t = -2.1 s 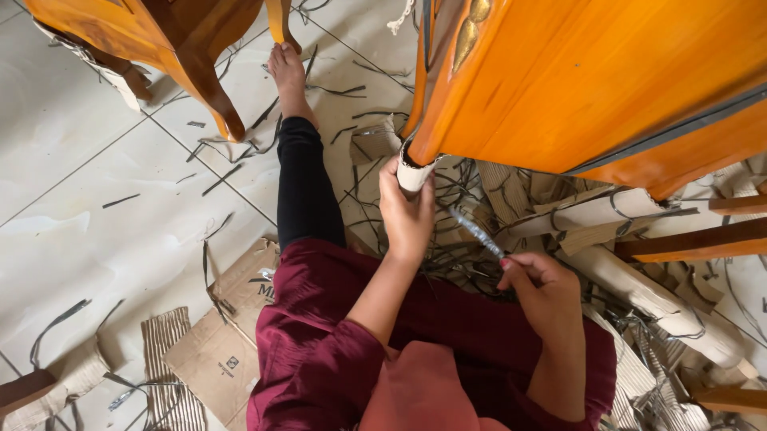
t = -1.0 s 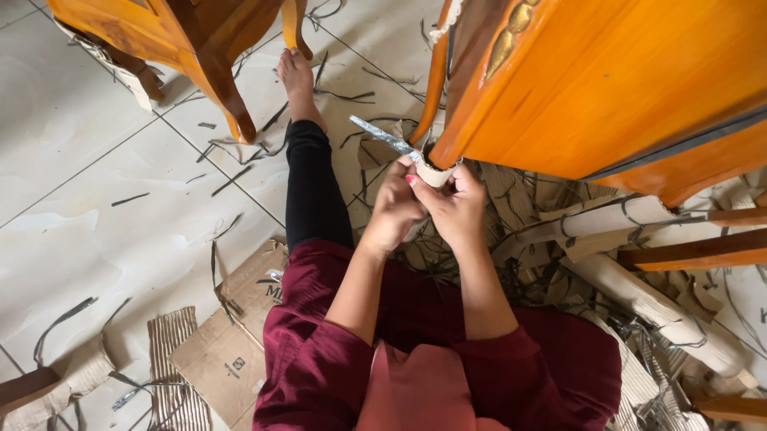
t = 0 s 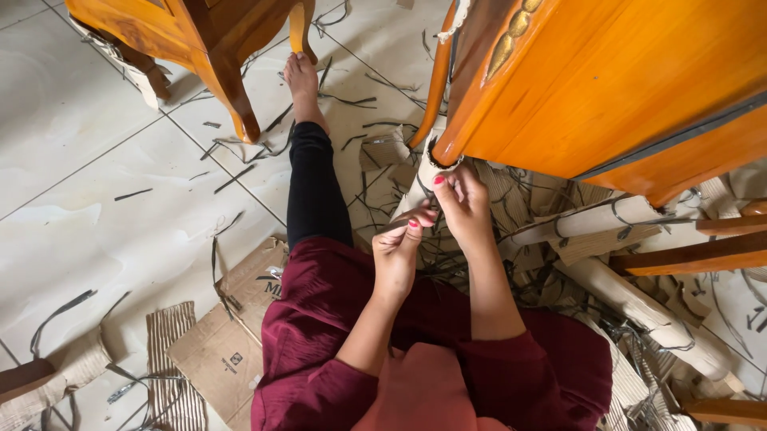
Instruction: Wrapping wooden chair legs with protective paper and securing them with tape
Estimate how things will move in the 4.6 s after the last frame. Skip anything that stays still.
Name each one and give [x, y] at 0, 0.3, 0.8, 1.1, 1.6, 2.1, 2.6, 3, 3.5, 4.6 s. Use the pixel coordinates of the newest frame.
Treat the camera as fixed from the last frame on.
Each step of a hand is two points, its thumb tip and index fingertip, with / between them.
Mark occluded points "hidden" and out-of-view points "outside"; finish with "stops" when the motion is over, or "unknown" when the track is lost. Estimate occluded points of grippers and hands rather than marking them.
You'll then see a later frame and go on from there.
gray plastic tie strip: [425, 192] [426, 188] [424, 186] [429, 185] [459, 185] [453, 195] [454, 209] [442, 186] [444, 187] [428, 184]
left hand: [416, 217]/[432, 225] [448, 212]/[453, 213] [450, 225]/[455, 222] [430, 212]/[430, 192] [449, 195]/[454, 190] [452, 189]/[458, 186] [444, 196]/[455, 195] [439, 203]/[450, 206] [437, 202]/[444, 204] [402, 182]/[403, 186]
right hand: [440, 180]/[443, 186] [434, 196]/[451, 193] [434, 190]/[454, 202] [442, 191]/[449, 201] [483, 199]/[462, 205] [464, 209]/[451, 199] [458, 188]/[454, 185] [460, 193]/[456, 181] [442, 199]/[449, 176] [467, 168]/[450, 180]

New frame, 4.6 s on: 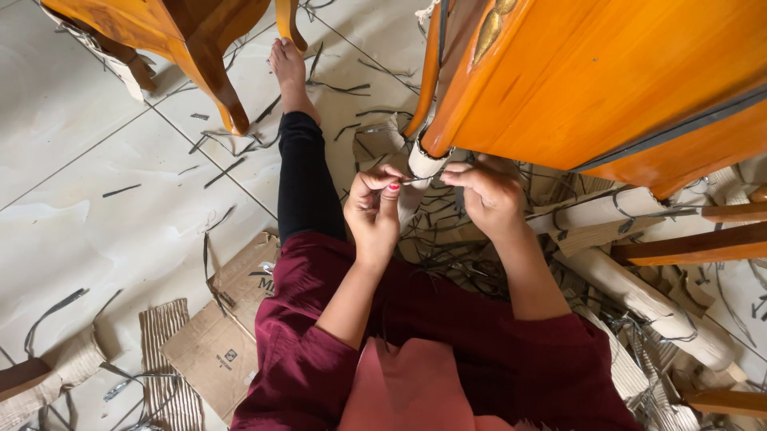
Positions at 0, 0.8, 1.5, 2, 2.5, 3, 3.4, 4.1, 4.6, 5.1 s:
gray plastic tie strip: hidden hidden hidden hidden hidden hidden hidden [408, 250] [472, 179] [395, 174]
left hand: [393, 178]/[395, 183] [430, 189]/[437, 193] [422, 196]/[396, 156] [411, 186]/[380, 168] [414, 186]/[401, 161] [390, 187]/[383, 196] [401, 287]/[386, 268] [382, 242]/[391, 250] [371, 220]/[376, 218] [373, 167]/[392, 164]
right hand: [461, 163]/[443, 175] [430, 190]/[417, 191] [440, 182]/[420, 179] [426, 183]/[421, 186] [427, 185]/[424, 181] [445, 173]/[444, 173] [429, 241]/[421, 233] [429, 260]/[427, 254] [495, 199]/[493, 194] [433, 177]/[424, 181]

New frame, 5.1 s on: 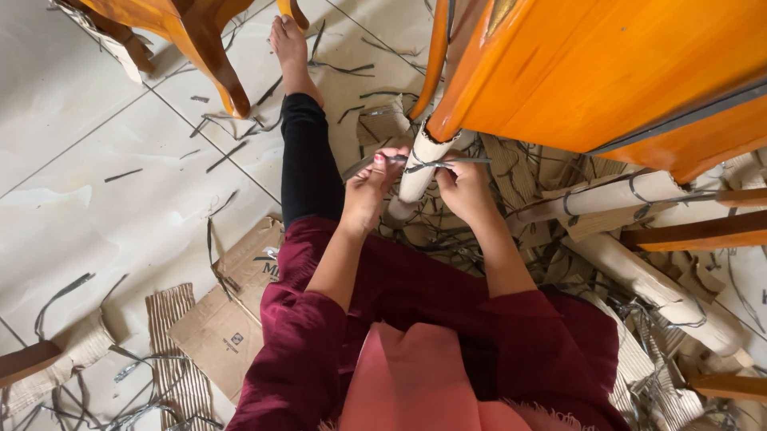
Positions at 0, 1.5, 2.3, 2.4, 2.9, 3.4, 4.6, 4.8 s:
gray plastic tie strip: [401, 159] [409, 233] [446, 220] [448, 221] [430, 191] [458, 185] [432, 186] [430, 189]
left hand: [379, 152]/[399, 149] [406, 208]/[420, 216] [437, 215]/[451, 212] [441, 218]/[457, 212] [417, 200]/[426, 191] [425, 194]/[433, 188] [426, 194]/[420, 192] [428, 194]/[419, 195]
right hand: [441, 163]/[432, 166] [427, 176]/[435, 171] [411, 193]/[423, 179] [417, 189]/[426, 180] [436, 181]/[428, 185] [440, 210]/[440, 205] [440, 193]/[431, 190] [440, 193]/[433, 191]

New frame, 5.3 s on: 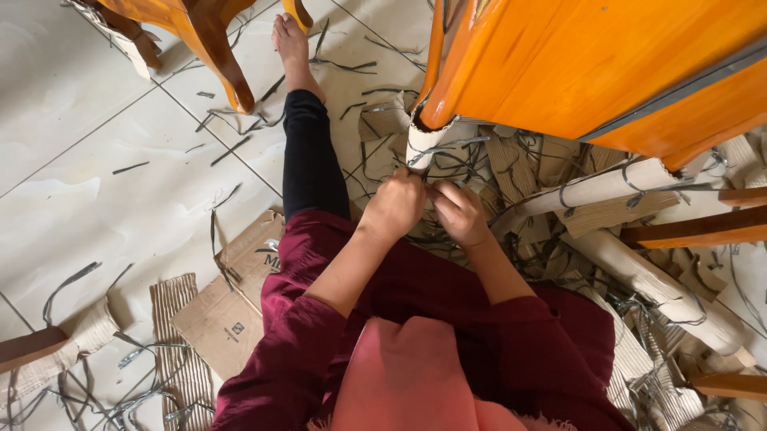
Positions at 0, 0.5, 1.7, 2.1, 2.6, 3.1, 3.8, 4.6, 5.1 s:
gray plastic tie strip: [427, 182] [421, 192] [397, 192] [420, 180] [424, 185] [428, 200] [429, 191] [421, 186] [421, 190]
left hand: [421, 188]/[414, 192] [415, 197]/[418, 196] [387, 203]/[386, 199] [410, 188]/[410, 187] [417, 191]/[411, 189] [423, 185]/[421, 183] [427, 191]/[420, 184] [422, 192]/[418, 188] [419, 190]/[414, 184]
right hand: [429, 191]/[423, 192] [424, 186]/[420, 188] [429, 169]/[432, 170] [429, 172]/[432, 170] [437, 184]/[442, 183] [421, 202]/[434, 192] [438, 190]/[440, 188] [433, 186]/[426, 183] [431, 177]/[420, 176]

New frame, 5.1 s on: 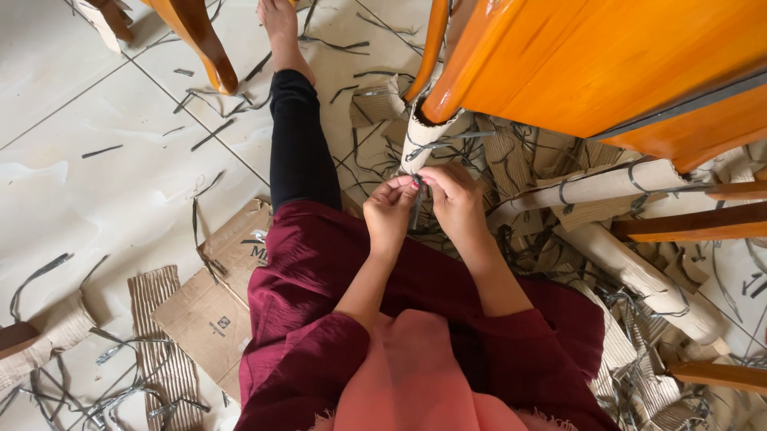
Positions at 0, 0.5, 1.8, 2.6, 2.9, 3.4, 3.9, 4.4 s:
left hand: [415, 184]/[409, 177] [415, 184]/[411, 177] [390, 178]/[384, 158] [404, 191]/[397, 165] [408, 187]/[399, 168] [401, 190]/[404, 168] [405, 191]/[403, 169] [394, 197]/[388, 164]
right hand: [428, 172]/[417, 170] [424, 177]/[414, 173] [440, 183]/[444, 170] [419, 180]/[426, 172] [420, 178]/[423, 173] [419, 177]/[415, 176] [415, 214]/[435, 223] [465, 213]/[462, 206]

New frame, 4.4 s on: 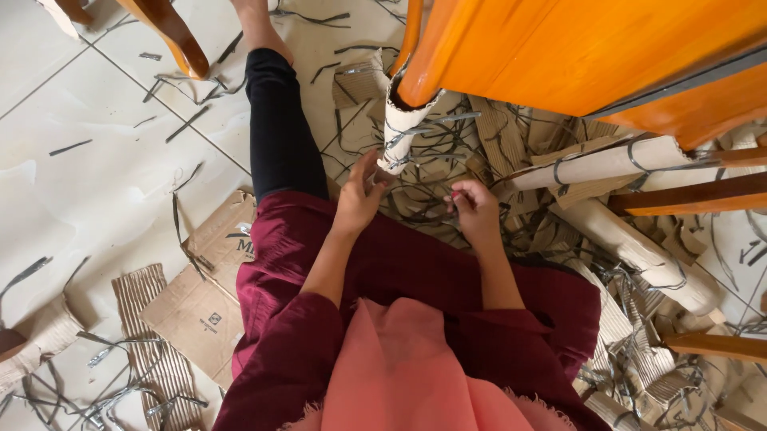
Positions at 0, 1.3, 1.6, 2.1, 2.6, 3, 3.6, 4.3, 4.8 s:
gray plastic tie strip: [452, 204] [386, 220] [419, 220] hidden hidden hidden hidden hidden hidden
gray plastic tie strip: hidden hidden hidden hidden [446, 218] [419, 194] [458, 208] [402, 172] [385, 174]
left hand: [382, 183]/[374, 148] [399, 209]/[406, 211] [402, 222]/[402, 209] [394, 230]/[399, 216] [436, 199]/[443, 198] [445, 204]/[449, 203] [402, 211]/[404, 200] [403, 172]/[383, 162] [385, 187]/[384, 164]
right hand: [458, 196]/[454, 188] [429, 228]/[428, 225] [452, 229]/[454, 227] [416, 205]/[419, 201] [457, 225]/[451, 224] [438, 223]/[442, 207] [474, 210]/[478, 205] [409, 171]/[409, 162] [386, 170]/[401, 159]

